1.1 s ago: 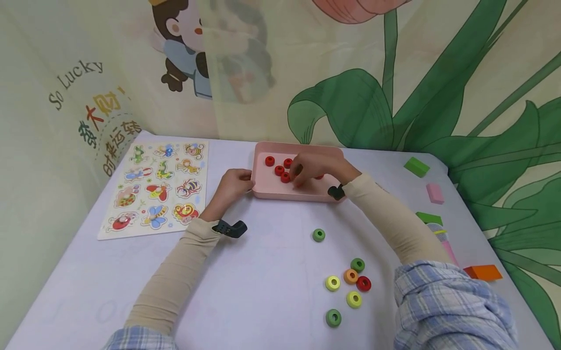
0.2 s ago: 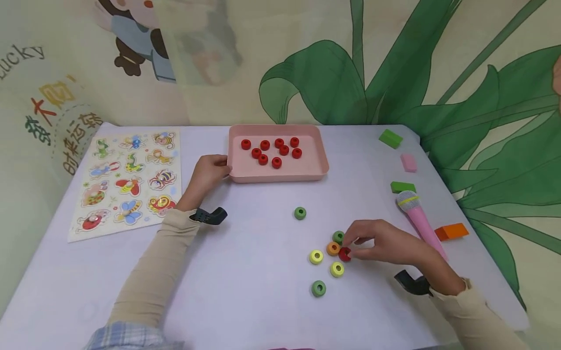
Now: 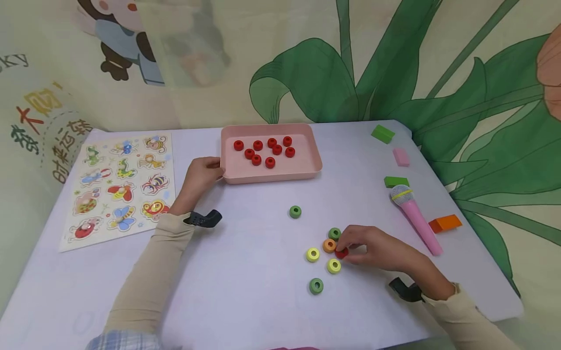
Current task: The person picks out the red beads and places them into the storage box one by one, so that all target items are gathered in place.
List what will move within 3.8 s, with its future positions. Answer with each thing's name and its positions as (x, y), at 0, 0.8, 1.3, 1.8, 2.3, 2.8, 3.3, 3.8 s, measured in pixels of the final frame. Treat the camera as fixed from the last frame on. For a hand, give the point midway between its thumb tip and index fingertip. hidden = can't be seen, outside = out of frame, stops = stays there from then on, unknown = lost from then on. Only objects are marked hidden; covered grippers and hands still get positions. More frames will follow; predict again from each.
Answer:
red bead: (341, 253) (324, 181) (257, 146) (236, 156) (236, 167) stops
left hand: (222, 164) (220, 166) (221, 166) (221, 167) (220, 167) (221, 167) (216, 126) (223, 135)
right hand: (340, 259) (321, 185) (259, 148) (232, 156) (232, 167) (235, 156) (305, 110) (317, 135)

